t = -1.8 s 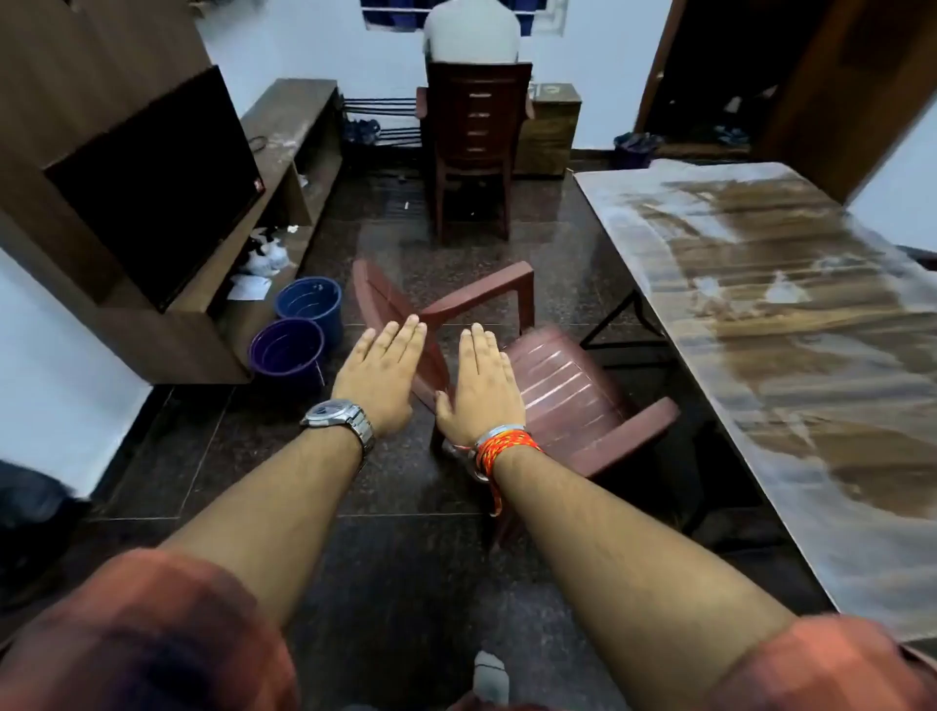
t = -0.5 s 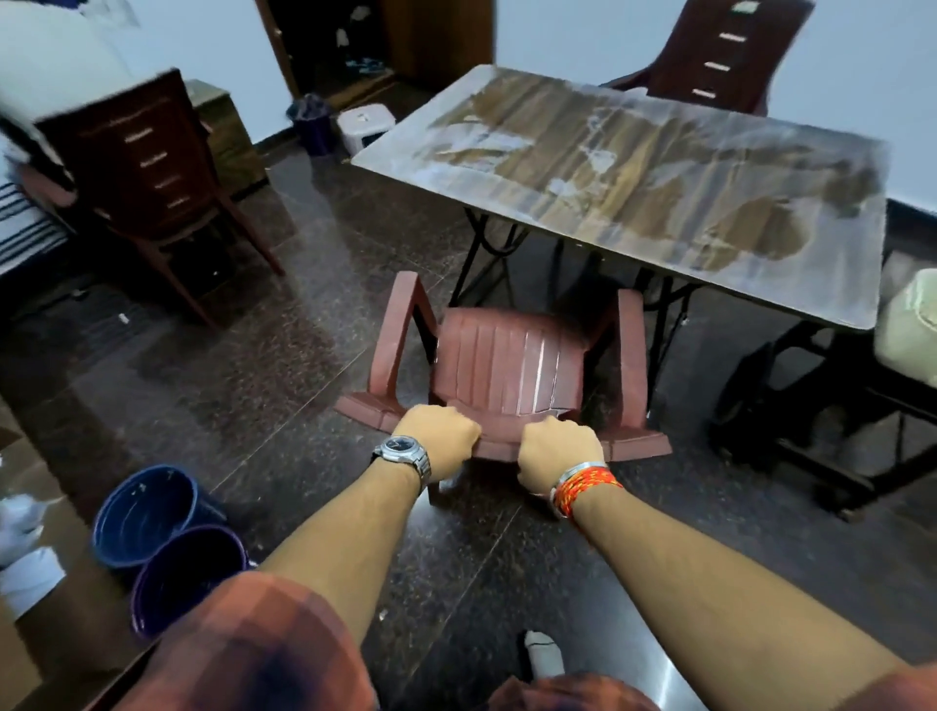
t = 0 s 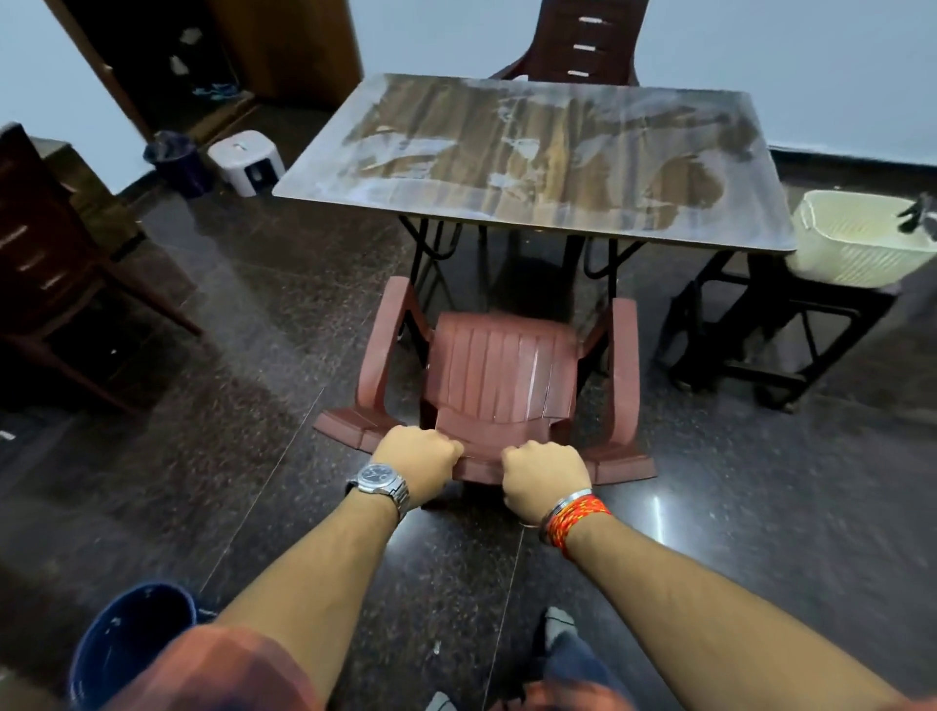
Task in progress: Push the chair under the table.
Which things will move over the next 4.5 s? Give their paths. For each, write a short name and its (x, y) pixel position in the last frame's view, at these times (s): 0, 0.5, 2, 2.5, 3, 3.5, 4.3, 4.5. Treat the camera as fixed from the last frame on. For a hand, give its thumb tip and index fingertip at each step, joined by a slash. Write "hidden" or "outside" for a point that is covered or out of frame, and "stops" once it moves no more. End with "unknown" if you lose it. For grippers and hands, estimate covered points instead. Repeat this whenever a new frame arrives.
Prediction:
maroon plastic armchair: (496, 393) (485, 327) (485, 274) outside stops
left hand: (443, 463)/(450, 456) (437, 367)/(444, 362) (457, 301)/(460, 292) (329, 218)/(326, 196) (185, 131)/(187, 118) (221, 78)/(220, 58) (332, 25)/(343, 4) (366, 11)/outside
right hand: (511, 469)/(513, 461) (497, 373)/(501, 368) (476, 305)/(493, 284) (347, 231)/(359, 195) (217, 148)/(235, 118) (237, 81)/(256, 59) (350, 24)/(371, 12) (382, 12)/(403, 2)

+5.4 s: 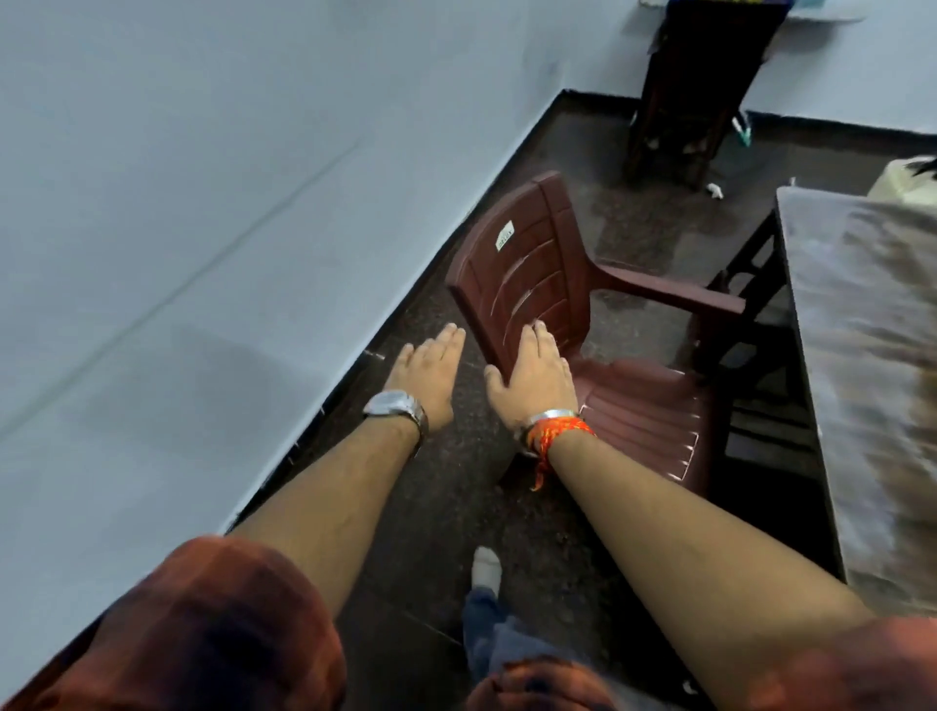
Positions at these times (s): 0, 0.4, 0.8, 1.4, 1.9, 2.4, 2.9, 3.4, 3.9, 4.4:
maroon plastic armchair with a sticker: (586, 359) (586, 359) (571, 336) (604, 348) (642, 372) (671, 374) (663, 356) (679, 348) (674, 348) (671, 338)
left hand: (444, 393)/(457, 320) (427, 256)/(464, 209) (496, 231)/(524, 232) (528, 251)/(529, 260) (576, 283)/(579, 287) (608, 288)/(612, 292) (601, 275)/(607, 282) (618, 277)/(623, 283) stops
right hand: (490, 368)/(531, 324) (471, 249)/(514, 235) (462, 244)/(509, 240) (521, 253)/(529, 261) (571, 297)/(579, 303) (608, 301)/(613, 310) (598, 308)/(605, 316) (610, 315)/(618, 318) stops

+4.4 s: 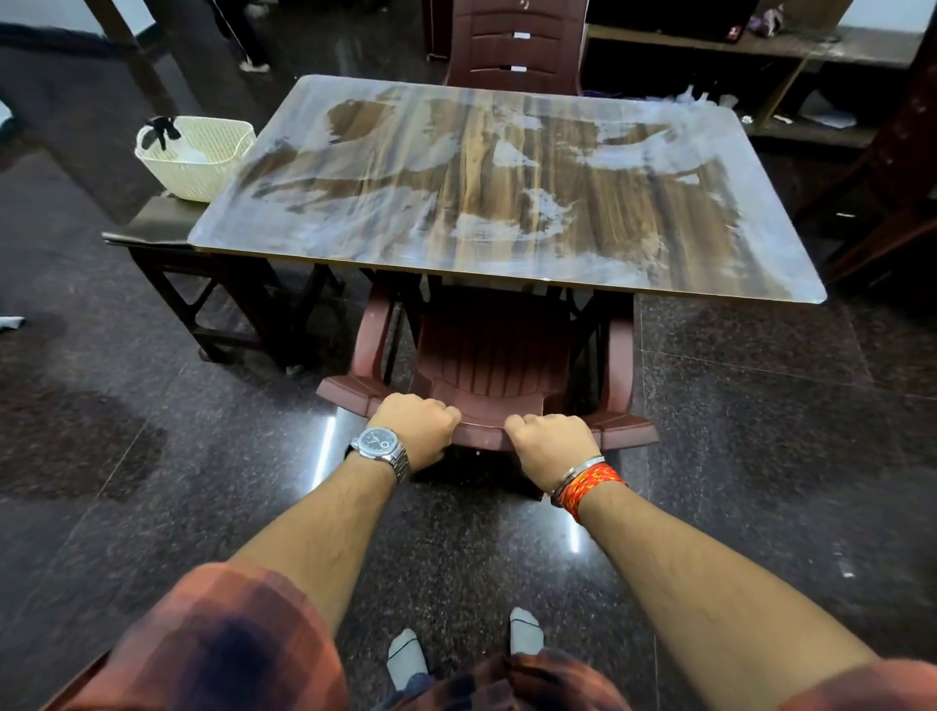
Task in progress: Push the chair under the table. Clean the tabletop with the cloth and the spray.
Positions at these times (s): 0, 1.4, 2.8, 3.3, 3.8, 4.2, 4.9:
white spray bottle with black nozzle: (173, 148) (173, 148) (173, 148) (183, 142) (143, 100) (124, 69) (197, 162)
red and white checkered cloth: hidden hidden (194, 141) (195, 136) (195, 131) (188, 73) (268, 149)
left hand: (440, 426)/(441, 415) (174, 259)/(147, 226) (148, 140)/(148, 120) (179, 152)/(196, 141) (157, 91)/(137, 87) (139, 48)/(155, 46) (238, 122)/(227, 124)
right hand: (521, 429)/(514, 421) (210, 265)/(221, 219) (192, 142)/(207, 144) unknown

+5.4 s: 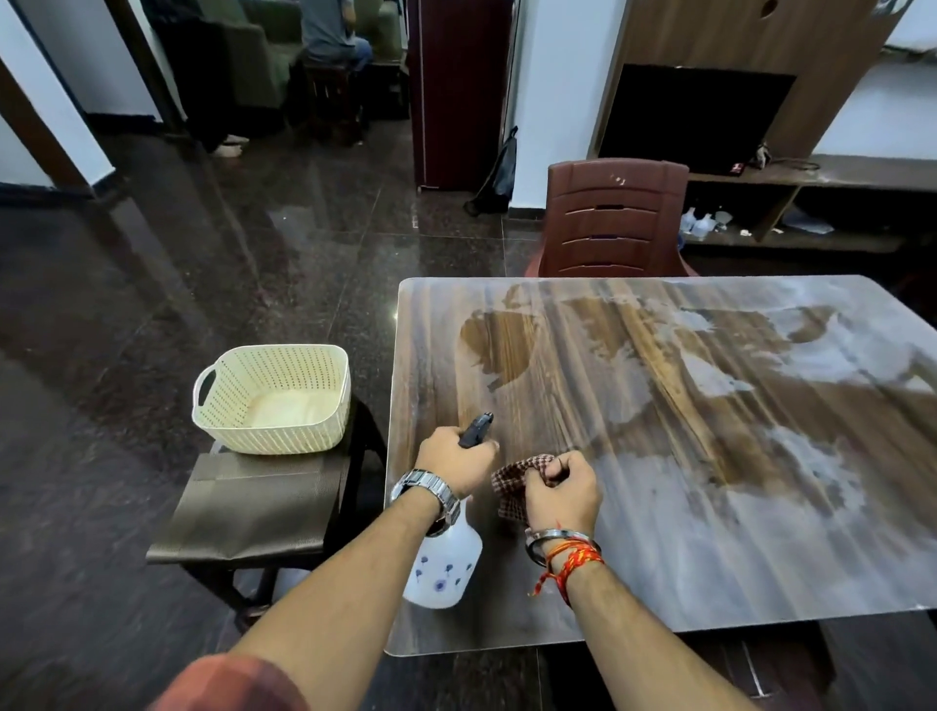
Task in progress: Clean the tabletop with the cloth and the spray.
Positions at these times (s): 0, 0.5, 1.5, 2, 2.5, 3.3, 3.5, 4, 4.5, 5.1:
white spray bottle with black nozzle: (445, 540) (458, 474) (421, 383) (421, 372) (410, 397) (433, 485) (426, 552) outside outside (460, 661)
red and white checkered cloth: (517, 484) (524, 391) (435, 325) (574, 293) (434, 317) (488, 412) (583, 454) (565, 541) (474, 565) (478, 547)
left hand: (494, 440)/(482, 460) (492, 389)/(484, 398) (430, 317)/(428, 325) (431, 309)/(427, 315) (418, 330)/(415, 335) (445, 394)/(448, 405) (449, 450)/(449, 461) (437, 602)/(431, 630) (440, 641)/(434, 664) (486, 528)/(489, 545)
right hand: (538, 476)/(549, 480) (536, 391)/(534, 380) (412, 353)/(401, 327) (548, 289)/(558, 283) (412, 327)/(400, 310) (462, 435)/(455, 411) (551, 456)/(561, 429) (529, 545)/(540, 508) (446, 607)/(431, 564) (461, 625)/(447, 585)

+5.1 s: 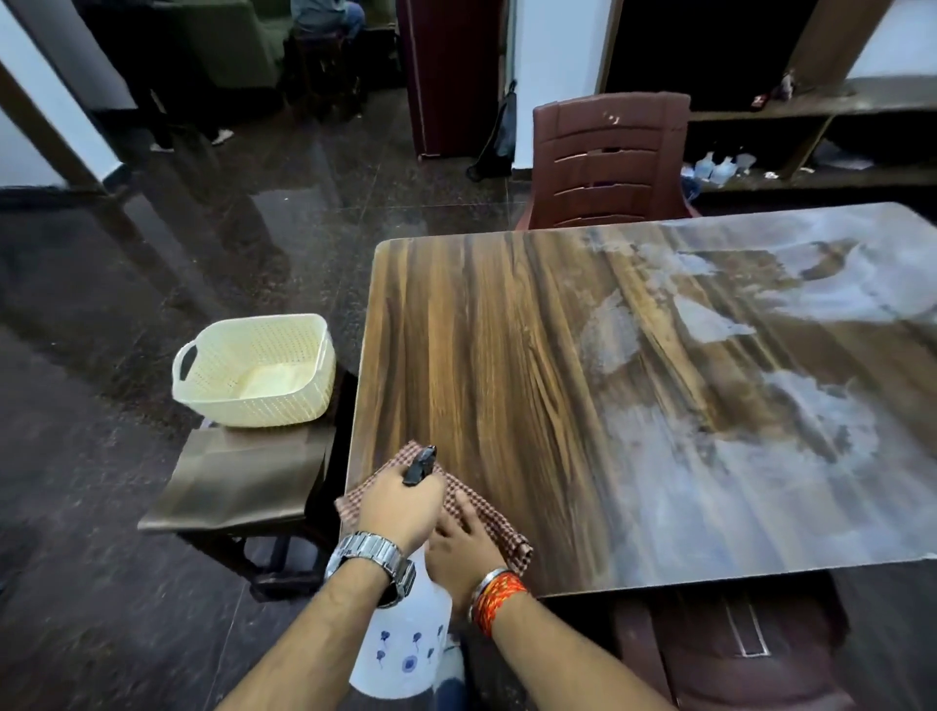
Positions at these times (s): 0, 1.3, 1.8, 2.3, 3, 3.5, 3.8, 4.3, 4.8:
white spray bottle with black nozzle: (404, 616) (512, 371) (539, 345) (531, 329) (558, 392) (595, 503) (633, 633) outside outside
red and white checkered cloth: (447, 506) (695, 318) (614, 263) (588, 247) (686, 369) (727, 470) (723, 500) (781, 529) outside
left hand: (433, 482)/(435, 499) (537, 311)/(536, 316) (560, 293)/(556, 299) (548, 285)/(544, 296) (586, 325)/(586, 334) (617, 405)/(618, 418) (629, 500)/(632, 515) (687, 547)/(691, 567) outside
right hand: (426, 583)/(415, 544) (663, 308)/(680, 299) (596, 267)/(594, 249) (566, 242)/(563, 229) (653, 366)/(661, 343) (697, 476)/(692, 438) (683, 532)/(671, 502) (757, 571)/(735, 540) outside

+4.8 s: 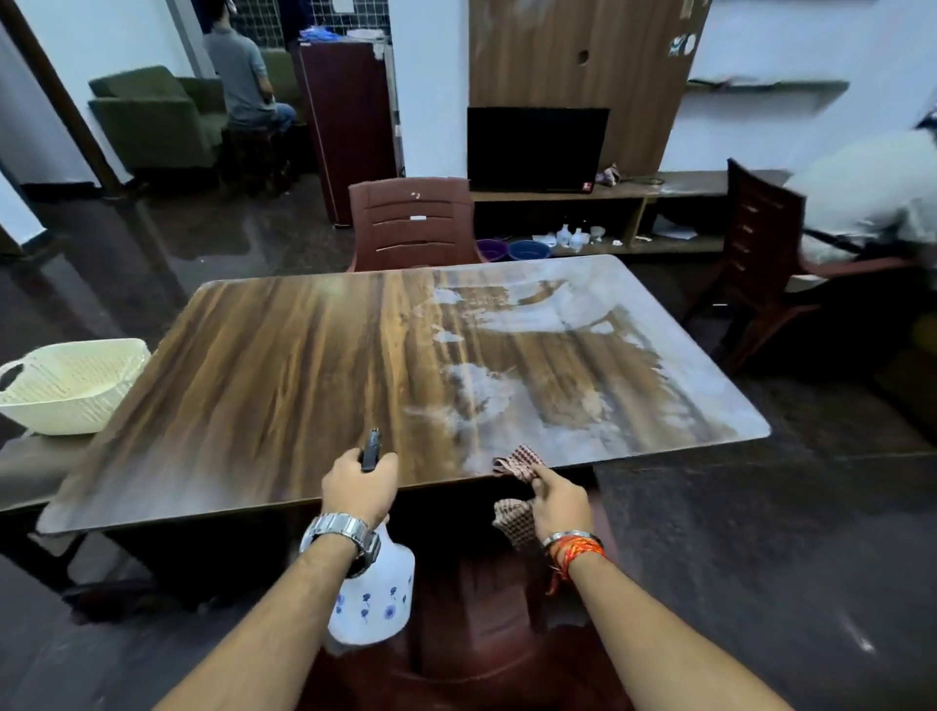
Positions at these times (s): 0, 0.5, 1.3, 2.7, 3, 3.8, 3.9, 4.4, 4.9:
white spray bottle with black nozzle: (372, 575) (586, 534) (629, 484) (591, 461) (640, 446) (776, 423) (774, 412) (782, 377) (721, 330)
red and white checkered cloth: (517, 491) (630, 474) (618, 410) (476, 353) (537, 417) (681, 379) (662, 346) (708, 402) (639, 322)
left hand: (385, 456)/(385, 472) (599, 439)/(598, 451) (586, 409)/(591, 426) (520, 424)/(529, 430) (563, 412)/(575, 415) (702, 385)/(705, 396) (702, 376)/(705, 389) (711, 354)/(714, 364) (661, 307)/(670, 310)
right hand: (539, 483)/(529, 467) (648, 459)/(636, 443) (619, 403)/(599, 392) (470, 375)/(448, 366) (563, 437)/(537, 446) (704, 397)/(682, 398) (674, 363)/(653, 358) (772, 423)/(746, 433) (654, 335)/(628, 334)

